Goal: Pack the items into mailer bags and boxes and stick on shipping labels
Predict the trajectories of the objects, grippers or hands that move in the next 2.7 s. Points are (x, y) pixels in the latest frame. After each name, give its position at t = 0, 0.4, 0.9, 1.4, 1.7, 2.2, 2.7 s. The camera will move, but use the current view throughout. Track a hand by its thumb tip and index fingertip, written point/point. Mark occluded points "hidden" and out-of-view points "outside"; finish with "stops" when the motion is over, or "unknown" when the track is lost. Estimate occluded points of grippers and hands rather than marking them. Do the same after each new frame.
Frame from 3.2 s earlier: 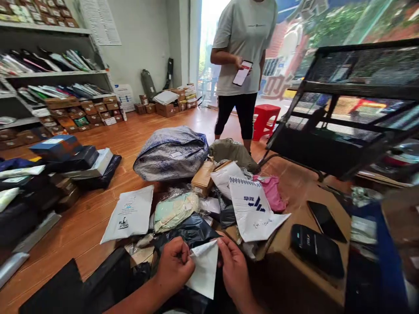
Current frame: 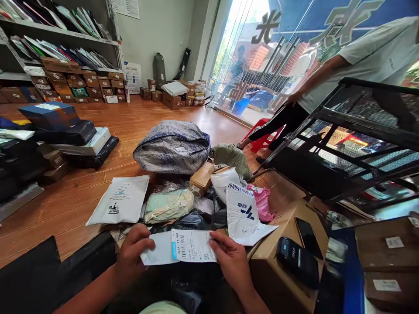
white shipping label: (194, 246) (222, 233) (217, 244) (208, 250) (200, 252) (190, 248) (190, 252)
white label backing paper: (156, 250) (149, 235) (161, 268) (171, 282) (170, 284) (173, 256) hidden
left hand: (153, 247)/(153, 248) (156, 217)/(147, 222) (182, 242)/(180, 240) (195, 257)/(198, 254) (191, 259)/(187, 258) (176, 249)/(179, 245) (184, 260)/(183, 244)
right hand: (208, 240)/(209, 233) (235, 234)/(238, 225) (216, 246)/(214, 230) (224, 242)/(216, 226) (214, 243)/(209, 231) (201, 241)/(195, 230) (198, 245)/(191, 233)

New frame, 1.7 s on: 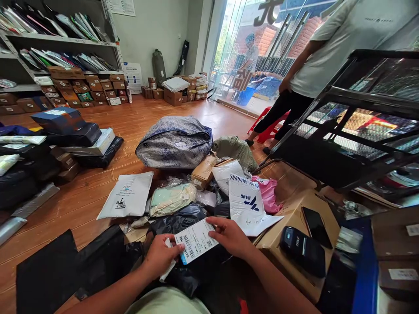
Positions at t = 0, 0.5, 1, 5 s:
white shipping label: (196, 240) (187, 237) (185, 242) (132, 189)
white label backing paper: (168, 268) (172, 244) hidden hidden
left hand: (187, 245)/(185, 246) (176, 238)/(179, 234) (183, 248)/(183, 234) (211, 193)/(210, 185)
right hand: (210, 231)/(206, 220) (200, 230)/(194, 220) (197, 234)/(191, 223) (289, 193)/(282, 193)

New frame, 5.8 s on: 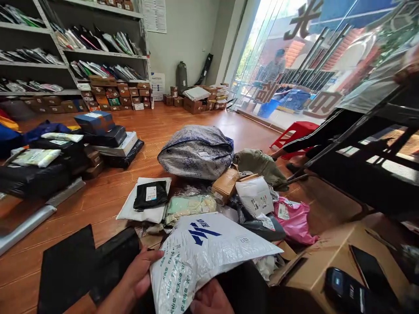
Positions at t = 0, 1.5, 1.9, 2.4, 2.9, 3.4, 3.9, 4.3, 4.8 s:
white mailer bag with blue logo: (206, 249) (219, 232) (215, 232) (215, 228) (213, 228) (215, 228) (218, 230) (220, 229) (216, 230)
left hand: (168, 252)/(162, 239) (194, 220)/(194, 219) (202, 211)/(201, 214) (204, 210)/(201, 215) (208, 216)/(205, 219) (213, 217)/(209, 220) (213, 225)/(207, 228) (211, 220)/(208, 225) (212, 241)/(207, 227)
right hand: (194, 304)/(195, 269) (199, 226)/(195, 226) (211, 223)/(205, 212) (215, 224)/(208, 218) (217, 226)/(209, 219) (219, 225)/(216, 227) (227, 225)/(224, 228) (220, 232)/(219, 216) (218, 229)/(217, 230)

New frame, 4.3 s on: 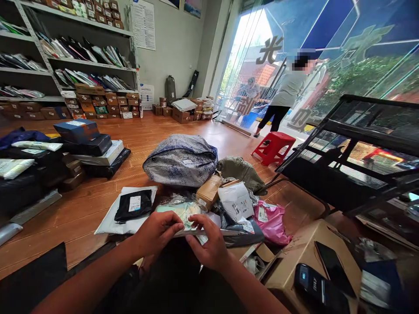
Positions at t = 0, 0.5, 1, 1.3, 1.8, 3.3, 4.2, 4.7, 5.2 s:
white mailer bag with blue logo: (191, 233) (190, 234) (197, 231) (200, 227) (196, 227) (166, 214) (136, 200) (142, 194) (148, 192)
pale green garment in clear bag: (181, 213) (181, 213) (181, 213) (181, 213) (181, 213) (181, 213) (181, 213) (181, 213) (192, 191)
left hand: (183, 225)/(182, 230) (184, 245)/(181, 232) (180, 236)/(181, 233) (179, 247)/(180, 229) (179, 229)/(181, 222) (162, 208)/(159, 212) (111, 226)/(111, 220) (148, 216)/(144, 209) (166, 215)/(166, 214)
right hand: (191, 236)/(191, 221) (190, 233)/(189, 234) (189, 242)/(183, 240) (185, 239)/(180, 234) (183, 227)/(181, 227) (187, 228)/(181, 208) (161, 225)/(156, 220) (220, 229)/(219, 227) (194, 214)/(194, 216)

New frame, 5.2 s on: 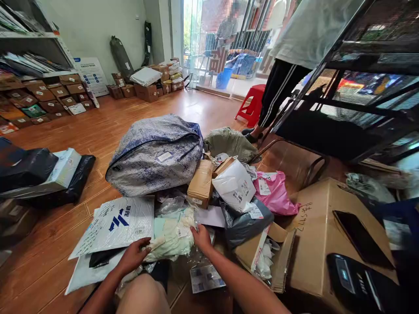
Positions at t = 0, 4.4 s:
pale green garment in clear bag: (170, 235) outside
left hand: (152, 248)/(153, 240) (205, 280)/(201, 271)
right hand: (190, 226)/(191, 226) outside/(209, 282)

